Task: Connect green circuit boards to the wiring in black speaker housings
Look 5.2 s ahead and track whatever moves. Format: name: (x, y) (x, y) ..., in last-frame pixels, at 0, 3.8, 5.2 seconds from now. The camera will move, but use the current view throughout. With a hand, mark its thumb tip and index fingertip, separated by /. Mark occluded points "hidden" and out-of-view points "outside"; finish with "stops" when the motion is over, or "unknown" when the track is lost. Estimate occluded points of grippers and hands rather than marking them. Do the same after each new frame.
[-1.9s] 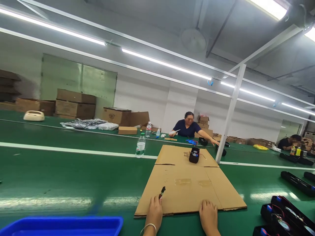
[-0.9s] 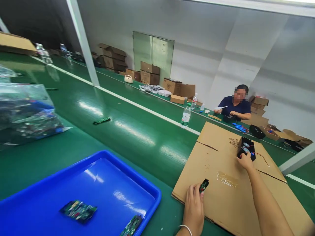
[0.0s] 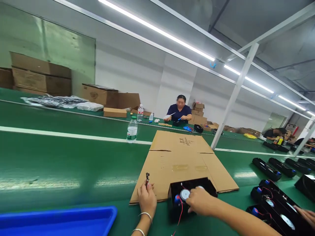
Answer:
black speaker housing: (192, 195) outside outside
right hand: (189, 214)/(192, 206) outside outside

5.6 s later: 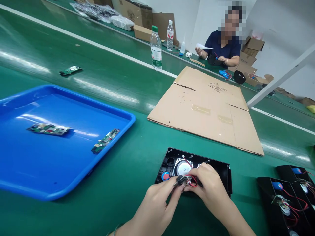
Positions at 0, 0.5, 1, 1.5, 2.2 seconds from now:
left hand: (180, 184)/(186, 193) (179, 183)/(179, 190) (179, 179)/(176, 192) (180, 179)/(176, 195) (181, 182)/(183, 190)
right hand: (185, 184)/(188, 177) (198, 169)/(192, 171) (194, 182)/(187, 187) (191, 179)/(188, 188) (191, 179)/(187, 173)

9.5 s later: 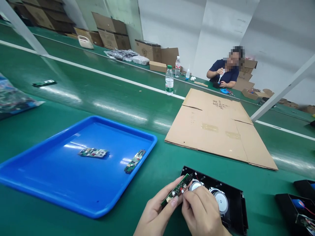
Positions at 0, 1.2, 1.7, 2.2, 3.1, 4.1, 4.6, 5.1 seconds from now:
green circuit board: (176, 190) hidden (201, 196) (194, 190) (192, 190) (197, 194) (195, 195) (194, 194)
right hand: (188, 195)/(181, 200) (213, 200)/(205, 197) (215, 188)/(212, 193) (207, 189)/(201, 191) (214, 186)/(207, 188) (206, 196)/(199, 201) (206, 191)/(203, 195) (201, 191)/(202, 193)

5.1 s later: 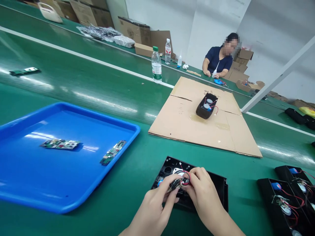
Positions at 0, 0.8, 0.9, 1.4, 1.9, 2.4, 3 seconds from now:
left hand: (177, 188)/(183, 181) (176, 188)/(179, 176) (176, 187)/(178, 175) (174, 184)/(173, 169) (176, 187)/(176, 165) (177, 187)/(186, 173) (180, 187)/(174, 172)
right hand: (185, 181)/(185, 183) (198, 185)/(189, 180) (199, 185)/(189, 180) (187, 188)/(181, 193) (185, 189)/(185, 201) (182, 188)/(184, 186) unknown

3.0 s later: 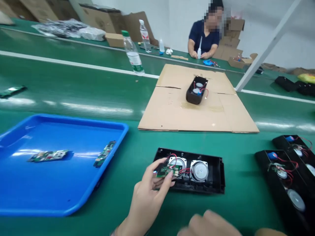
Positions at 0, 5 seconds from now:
black speaker housing: (197, 90) (194, 150)
left hand: (172, 173)/(165, 161) (176, 178)/(173, 170)

